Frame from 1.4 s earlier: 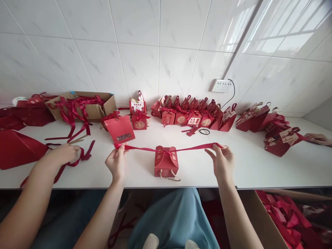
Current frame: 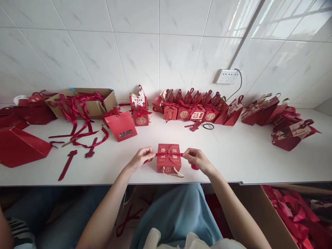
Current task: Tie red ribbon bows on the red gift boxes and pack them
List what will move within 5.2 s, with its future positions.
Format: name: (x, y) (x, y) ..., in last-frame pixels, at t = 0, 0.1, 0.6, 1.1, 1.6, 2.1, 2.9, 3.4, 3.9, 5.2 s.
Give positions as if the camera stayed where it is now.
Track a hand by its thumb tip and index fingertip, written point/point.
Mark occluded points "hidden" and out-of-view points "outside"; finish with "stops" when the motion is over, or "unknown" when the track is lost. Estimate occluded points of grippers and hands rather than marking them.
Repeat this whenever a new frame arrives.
red satin ribbon: (169, 154) (169, 154) (169, 153) (170, 147) (168, 148) (163, 154) (162, 150) (168, 150) stops
left hand: (156, 153)/(149, 157) (156, 154)/(149, 158) (157, 156)/(157, 156) (169, 151)/(169, 149) (165, 146)/(164, 150) (158, 157)/(158, 153) (158, 149)/(154, 155) (168, 142)/(171, 151) (173, 145)/(171, 144) (165, 153)/(167, 152)
right hand: (181, 154)/(186, 158) (182, 153)/(186, 158) (180, 151)/(180, 155) (174, 143)/(173, 146) (172, 150)/(171, 153) (171, 149)/(169, 151) (169, 148)/(167, 150) (169, 150)/(166, 152) (168, 150)/(165, 154) (170, 148)/(170, 148)

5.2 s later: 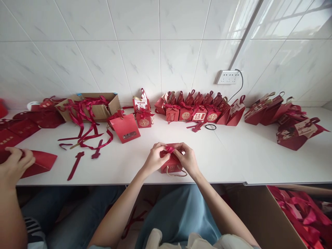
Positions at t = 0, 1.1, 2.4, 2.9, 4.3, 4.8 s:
left hand: (168, 153)/(170, 152) (168, 147)/(170, 155) (167, 150)/(167, 153) (166, 152)/(164, 158) stops
right hand: (173, 148)/(173, 149) (175, 154)/(173, 154) (175, 153)/(174, 154) (187, 152)/(179, 154) (178, 152)/(183, 160) (173, 143)/(174, 145)

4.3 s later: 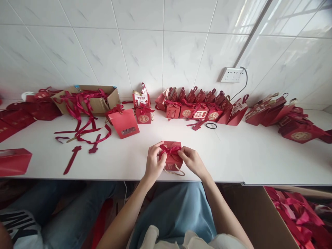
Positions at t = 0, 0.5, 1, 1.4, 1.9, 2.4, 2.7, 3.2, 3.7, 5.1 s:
red gift box with rope handles: (172, 156) (172, 157) (172, 158) (172, 159) (173, 157) (173, 158) (174, 157) (173, 159) (173, 159) (188, 163)
red satin ribbon: (171, 150) (169, 149) (169, 151) (168, 152) (174, 153) (175, 151) (173, 147) (170, 148) (168, 149) (190, 157)
left hand: (163, 152)/(164, 156) (164, 153)/(164, 154) (164, 154)/(165, 151) (164, 154)/(164, 152) (163, 154)/(172, 151) (163, 154)/(172, 151) (163, 154)/(172, 150) (163, 154)/(172, 150) (164, 153)/(166, 146) (195, 210)/(201, 202)
right hand: (178, 150)/(182, 158) (172, 141)/(173, 143) (166, 142)/(168, 145) (165, 146)/(164, 144) (180, 138)/(181, 137) (184, 147)/(187, 153) (176, 140)/(177, 141) (162, 141)/(163, 142) (168, 144)/(172, 140) (203, 153)/(203, 145)

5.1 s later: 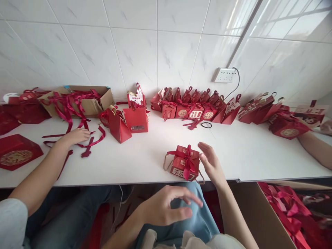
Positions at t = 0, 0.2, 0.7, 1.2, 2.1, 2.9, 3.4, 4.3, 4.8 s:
red gift box with rope handles: (185, 163) (186, 163) (183, 155) (182, 153) (190, 162) (181, 153) stops
red satin ribbon: (187, 158) (187, 158) (184, 150) (184, 148) (189, 125) (178, 146) stops
left hand: (193, 211)/(199, 203) (174, 159)/(177, 154) (171, 152)/(173, 151) (179, 163)/(172, 160) (182, 108)/(188, 107) (178, 144)/(177, 146) (177, 144)/(177, 147) (175, 145)/(175, 146) (177, 148)/(177, 149)
right hand: (200, 153)/(199, 144) (190, 177)/(198, 151) (200, 149)/(195, 148) (195, 141)/(195, 138) (197, 104)/(206, 92) (185, 140)/(183, 141) (182, 145)/(181, 146) (183, 142)/(182, 146) (184, 143)/(184, 145)

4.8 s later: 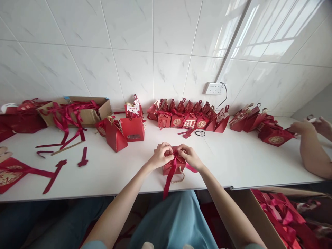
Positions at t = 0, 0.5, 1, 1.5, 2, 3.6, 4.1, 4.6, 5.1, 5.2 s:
red gift box with rope handles: (174, 162) (173, 162) (174, 161) (175, 162) (173, 163) (176, 165) (173, 163) (172, 165) (171, 169) (170, 170)
red satin ribbon: (174, 154) (174, 153) (175, 154) (177, 153) (174, 152) (177, 157) (177, 154) (170, 154) (169, 154) (167, 156)
left hand: (172, 156)/(172, 157) (172, 154)/(171, 157) (172, 151)/(171, 153) (173, 151)/(172, 154) (172, 148)/(172, 151) (150, 136)/(148, 140) (143, 134)/(144, 137) (133, 140)/(134, 144) (127, 139)/(128, 142) (124, 138)/(125, 142)
right hand: (178, 151)/(178, 153) (177, 154)/(178, 155) (179, 153)/(181, 157) (180, 156)/(180, 156) (178, 154)/(178, 154) (184, 159)/(182, 158) (186, 145)/(186, 149) (200, 130)/(204, 137) (193, 129)/(192, 130) (190, 129)/(191, 129)

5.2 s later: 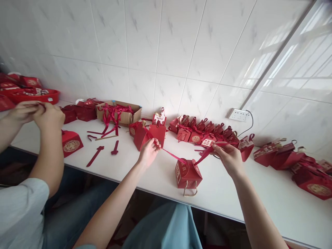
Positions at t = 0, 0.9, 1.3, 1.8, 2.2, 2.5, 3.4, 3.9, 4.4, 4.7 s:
red gift box with rope handles: (188, 174) (174, 174) (174, 172) (175, 170) (174, 171) (174, 169) (177, 168) stops
red satin ribbon: (187, 162) (175, 162) (176, 161) (177, 160) (177, 161) (177, 160) (184, 129) (186, 135) (187, 131) (187, 132)
left hand: (155, 138)/(155, 141) (153, 134)/(152, 138) (155, 134)/(153, 138) (152, 138)/(152, 141) (152, 136)/(151, 139) (159, 132)/(159, 135) (183, 128)/(179, 131) (180, 129)/(175, 133) (190, 132)/(186, 135) (187, 132)/(183, 139)
right hand: (212, 144)/(212, 145) (198, 146)/(200, 144) (211, 146)/(212, 144) (224, 152)/(223, 153) (212, 155)/(211, 152) (205, 141)/(201, 142) (187, 130)/(185, 134) (193, 130)/(191, 135) (185, 132)/(192, 128) (180, 134)/(187, 132)

